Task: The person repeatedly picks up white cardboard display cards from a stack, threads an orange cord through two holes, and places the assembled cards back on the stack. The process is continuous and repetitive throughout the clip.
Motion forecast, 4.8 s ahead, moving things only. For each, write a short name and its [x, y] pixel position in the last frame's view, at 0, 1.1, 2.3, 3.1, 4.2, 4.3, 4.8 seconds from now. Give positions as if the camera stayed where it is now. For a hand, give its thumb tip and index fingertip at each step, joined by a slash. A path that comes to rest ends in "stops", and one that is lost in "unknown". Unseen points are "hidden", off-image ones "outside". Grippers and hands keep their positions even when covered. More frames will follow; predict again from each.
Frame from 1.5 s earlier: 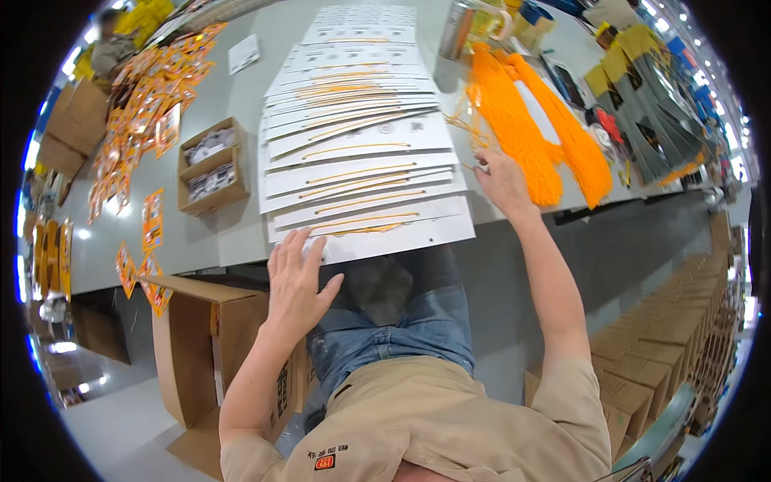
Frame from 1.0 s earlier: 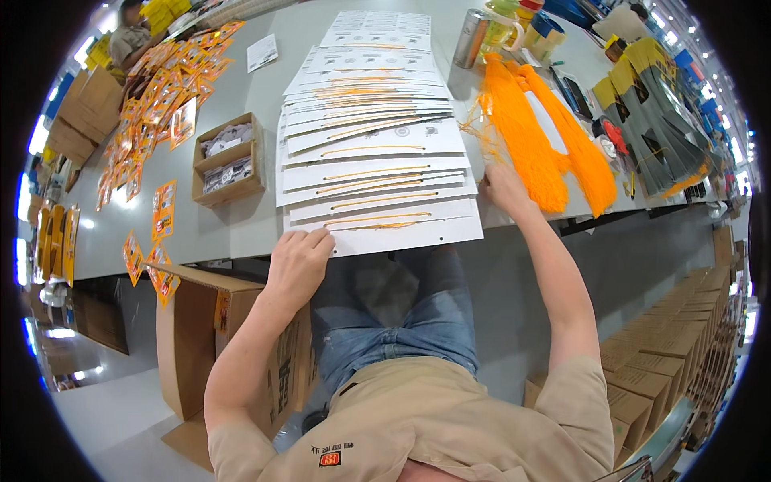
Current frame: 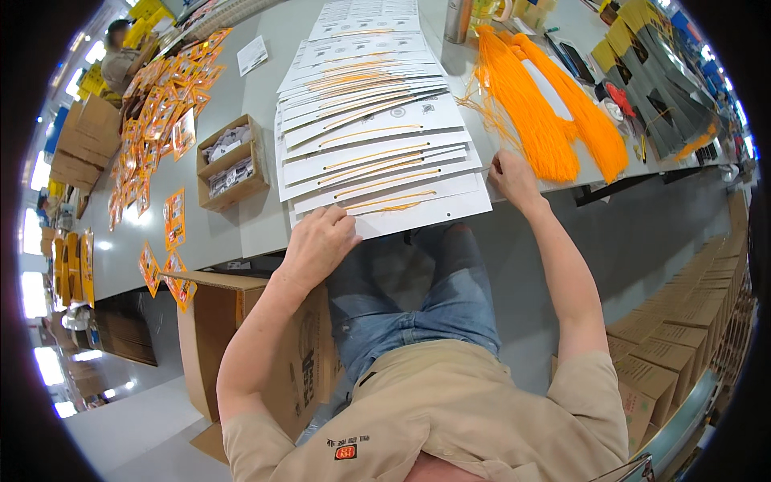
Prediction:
white display card: [404, 218] [409, 217] [396, 233] [394, 239] stops
orange cord: [489, 139] [494, 135] [378, 292] [388, 273] [397, 249] stops
left hand: [356, 242]/[348, 228] [438, 216]/[433, 208] [356, 281]/[359, 267] [340, 296]/[347, 294] [454, 257]/[457, 259] [454, 255]/[457, 255] [452, 250]/[457, 241]
right hand: [494, 165]/[499, 164] [491, 166]/[494, 167] [372, 262]/[371, 255] [452, 292]/[453, 287] [442, 209]/[444, 201] [438, 205]/[440, 197] [432, 206]/[435, 197]

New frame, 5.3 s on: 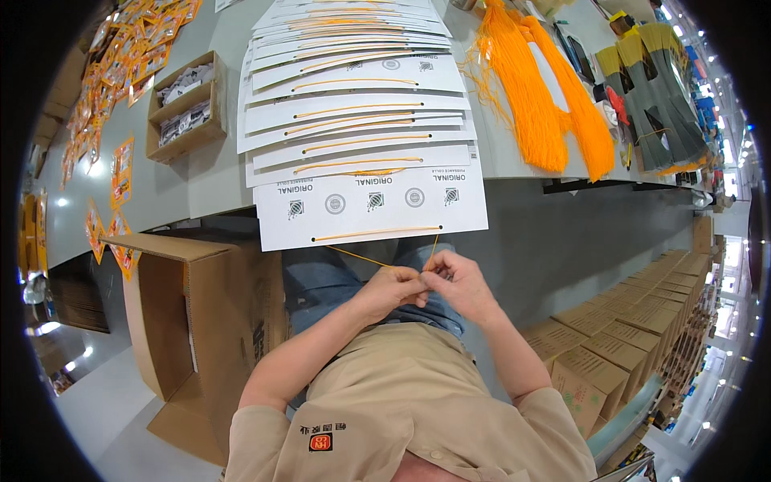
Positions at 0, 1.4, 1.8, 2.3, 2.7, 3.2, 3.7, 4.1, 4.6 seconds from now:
white display card: [371, 207] [381, 206] [367, 160] [365, 179] stops
white display card: hidden hidden [396, 183] [396, 198] [380, 206] [388, 198] [356, 220] stops
orange cord: [376, 233] [375, 238] [365, 158] [368, 179] stops
orange cord: hidden hidden [482, 90] [490, 124] [487, 126] [489, 128] [417, 211] [389, 193] [395, 192]
left hand: [424, 275]/[428, 283] [343, 239]/[347, 216] [370, 206]/[339, 150] [340, 213]/[344, 205] [344, 230]/[343, 211] [335, 212]/[347, 202] [405, 309]/[410, 289] [327, 266]/[334, 254] [338, 254]/[345, 249]
right hand: [425, 276]/[426, 269] [454, 254]/[459, 250] [497, 121]/[498, 119] [491, 166]/[496, 165] [492, 168]/[495, 169] [491, 165]/[494, 166] [423, 172]/[420, 168] [332, 242]/[329, 232] [318, 247]/[316, 239]

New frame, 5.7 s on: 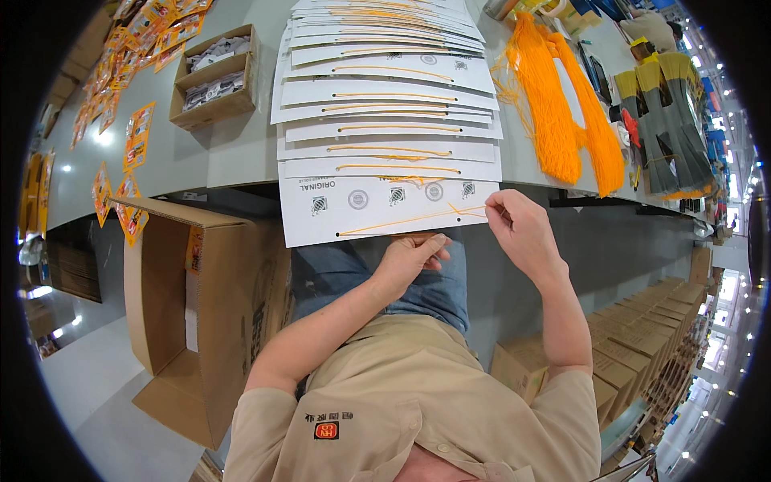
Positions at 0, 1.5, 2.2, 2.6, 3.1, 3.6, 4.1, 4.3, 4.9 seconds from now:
white display card: [390, 205] [391, 210] [390, 212] [390, 212] [392, 208] [393, 159] [395, 170] stops
white display card: hidden hidden hidden hidden hidden [406, 190] [392, 194] stops
orange cord: [416, 218] [413, 234] [399, 233] [397, 235] [395, 231] [398, 156] [406, 171] [406, 171] hidden
orange cord: hidden hidden hidden hidden hidden hidden [491, 99] [512, 138] [437, 194]
left hand: [442, 236]/[449, 245] [457, 235]/[468, 240] [387, 241]/[389, 243] [389, 250]/[393, 247] [367, 239]/[374, 220] [380, 206]/[375, 162] [376, 218]/[380, 208] [399, 275]/[404, 263] [365, 251]/[370, 240]
right hand: [493, 211]/[495, 205] [466, 218]/[468, 206] [397, 269]/[396, 261] [401, 259]/[404, 252] [442, 262]/[446, 259] [506, 133]/[508, 131] [490, 131]/[492, 128] [517, 179]/[519, 178] [364, 233]/[368, 234]

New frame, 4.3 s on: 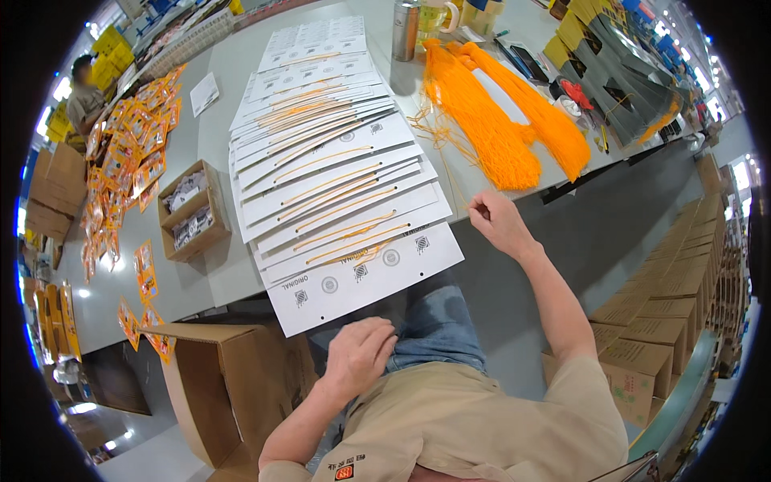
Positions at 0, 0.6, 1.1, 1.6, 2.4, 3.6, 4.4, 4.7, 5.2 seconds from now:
orange cord: [453, 175] [383, 267] [377, 272] [377, 276] [382, 279] [361, 308] [381, 275] [380, 275] [377, 285]
left hand: [390, 338]/[390, 327] [360, 325]/[363, 313] [352, 320]/[357, 308] [353, 317]/[360, 305] [342, 316]/[346, 303] [297, 355]/[306, 351] [425, 285]/[434, 290] [420, 282]/[427, 285] [435, 284]/[446, 287]
right hand: [472, 211]/[475, 209] [344, 315]/[349, 314] [339, 298]/[345, 298] [345, 294]/[351, 295] [339, 308]/[347, 305] [412, 325]/[414, 320] [431, 234]/[432, 228] [435, 230]/[437, 225] [439, 260]/[438, 251]

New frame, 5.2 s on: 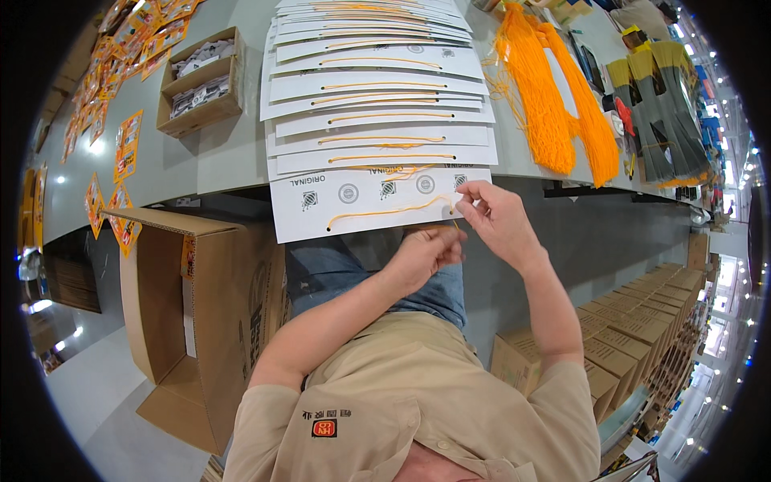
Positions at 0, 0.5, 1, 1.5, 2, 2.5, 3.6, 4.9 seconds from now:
white display card: [382, 200] [382, 199] [382, 199] [367, 207] [370, 142] [367, 162] [380, 158] [380, 158]
white display card: hidden hidden hidden hidden [421, 164] [407, 174] [383, 193] [383, 193]
orange cord: [392, 212] [388, 223] [394, 224] [367, 234] [380, 137] [391, 155] [391, 155] hidden
orange cord: hidden hidden hidden hidden hidden [495, 108] [496, 215] [360, 220]
left hand: [451, 229]/[459, 237] [412, 272]/[411, 281] [391, 246]/[393, 246] [357, 236]/[361, 229] [362, 139]/[359, 122] [360, 192]/[356, 160] [405, 268]/[409, 251] [287, 279]/[296, 286]
right hand: [468, 207]/[469, 197] [395, 259]/[400, 255] [400, 255]/[398, 247] [415, 256]/[418, 255] [506, 160]/[509, 158] [498, 140]/[497, 139] [530, 160]/[523, 160] [447, 240]/[449, 236]

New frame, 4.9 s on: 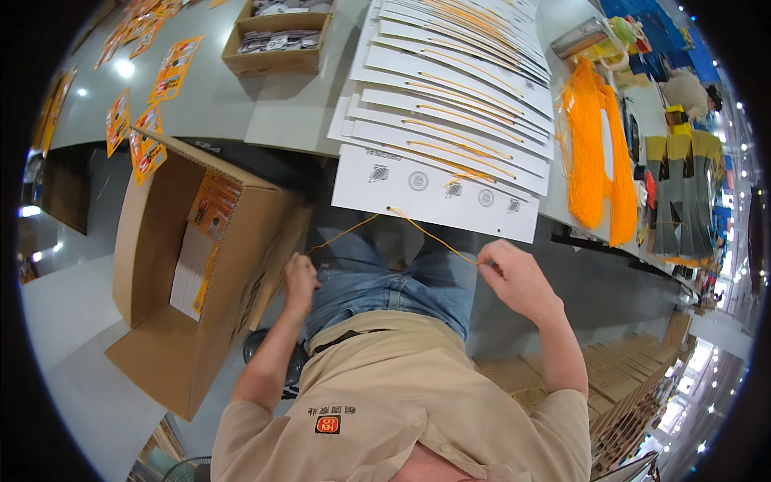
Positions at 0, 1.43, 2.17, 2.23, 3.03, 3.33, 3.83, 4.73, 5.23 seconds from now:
white display card: [436, 193] [436, 193] [436, 193] [436, 193] [442, 196] [464, 142] [446, 152] stops
white display card: hidden hidden hidden hidden hidden [495, 176] [476, 181] [443, 194] [443, 195]
orange cord: [400, 217] [432, 219] [428, 221] [428, 220] [436, 218] [466, 137] [455, 156] stops
orange cord: hidden hidden hidden hidden hidden [563, 152] [553, 182] [485, 181] [399, 220]
left hand: [304, 254]/[310, 264] [472, 272]/[471, 282] [422, 230]/[421, 235] [421, 237]/[420, 240] [413, 212]/[418, 189] [457, 140]/[455, 119] [418, 180]/[417, 154] [377, 228]/[385, 215] [297, 235]/[304, 232]
right hand: [485, 260]/[487, 256] [489, 255]/[490, 248] [425, 266]/[425, 258] [426, 264]/[426, 256] [499, 257]/[504, 258] [564, 187]/[568, 180] [544, 218]/[545, 215] [413, 209]/[412, 201] [438, 239]/[439, 233]

